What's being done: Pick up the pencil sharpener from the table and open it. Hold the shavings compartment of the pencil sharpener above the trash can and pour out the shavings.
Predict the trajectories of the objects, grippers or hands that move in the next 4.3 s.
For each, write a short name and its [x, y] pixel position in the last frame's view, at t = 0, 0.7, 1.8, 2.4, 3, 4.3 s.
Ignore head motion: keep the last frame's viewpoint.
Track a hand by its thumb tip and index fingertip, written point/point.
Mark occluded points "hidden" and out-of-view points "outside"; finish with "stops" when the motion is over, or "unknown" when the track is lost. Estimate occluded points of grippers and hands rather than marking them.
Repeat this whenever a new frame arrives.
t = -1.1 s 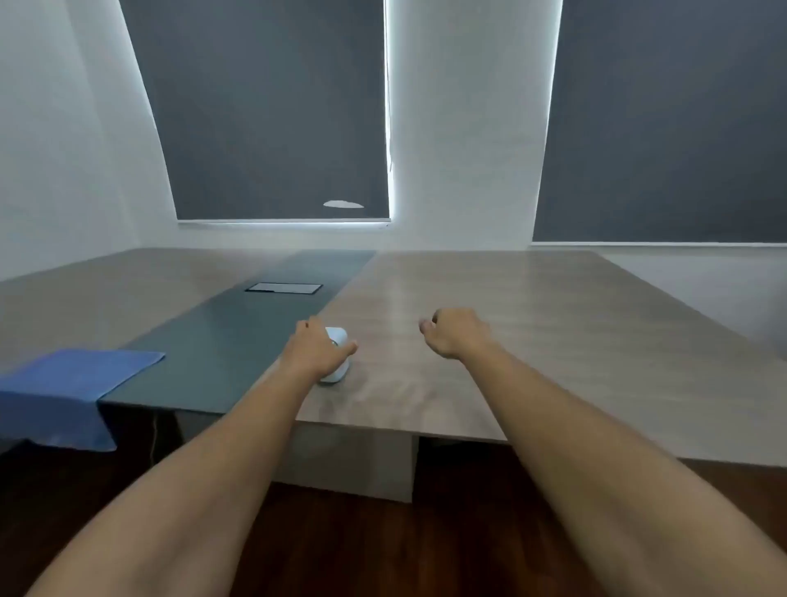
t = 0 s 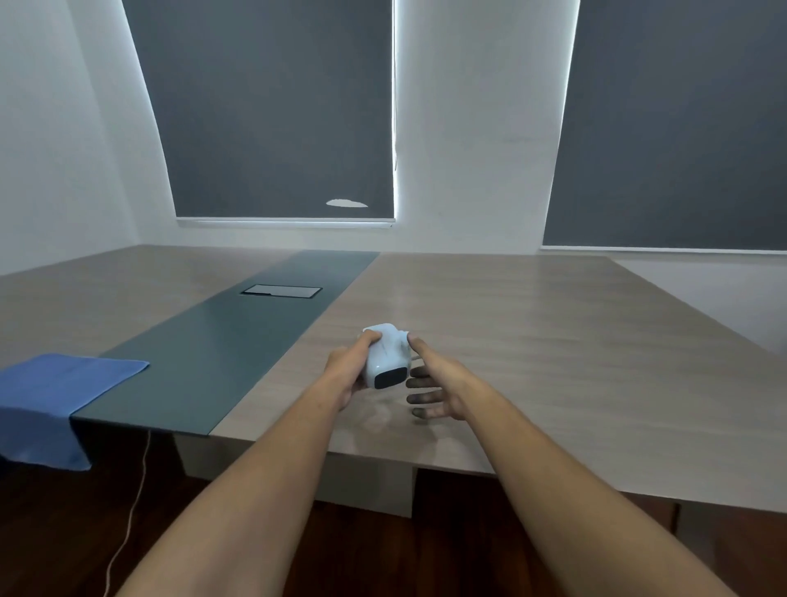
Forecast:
light blue pencil sharpener: [386, 356] [402, 348] [410, 371] [402, 362] stops
translucent shavings compartment: hidden [438, 358] [485, 361] outside outside outside
left hand: [380, 335]/[378, 346] [401, 329]/[396, 336] [438, 353]/[400, 328] [733, 427]/[698, 412] outside outside
right hand: [407, 337]/[406, 377] [442, 339]/[439, 356] [490, 350]/[505, 358] outside outside outside

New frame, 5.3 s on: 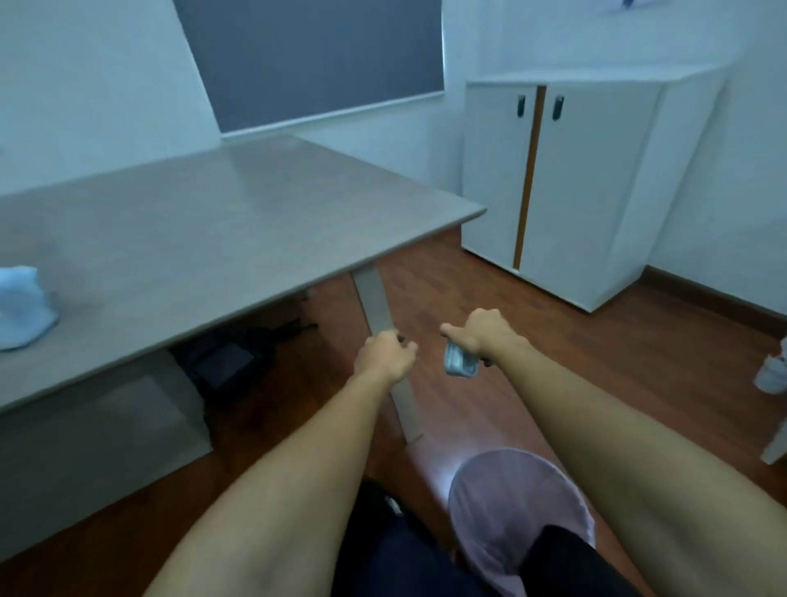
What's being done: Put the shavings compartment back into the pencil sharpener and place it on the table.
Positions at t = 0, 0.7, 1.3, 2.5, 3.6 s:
light blue pencil sharpener: [22, 308] [22, 308] [26, 309] outside outside
translucent shavings compartment: [460, 358] [143, 276] [88, 268] hidden hidden
left hand: [415, 341]/[405, 341] [32, 271]/[19, 268] [6, 293]/outside outside outside
right hand: [438, 327]/[468, 345] [111, 232]/[156, 257] [74, 241]/[105, 263] outside/[15, 287] [51, 245]/[83, 261]

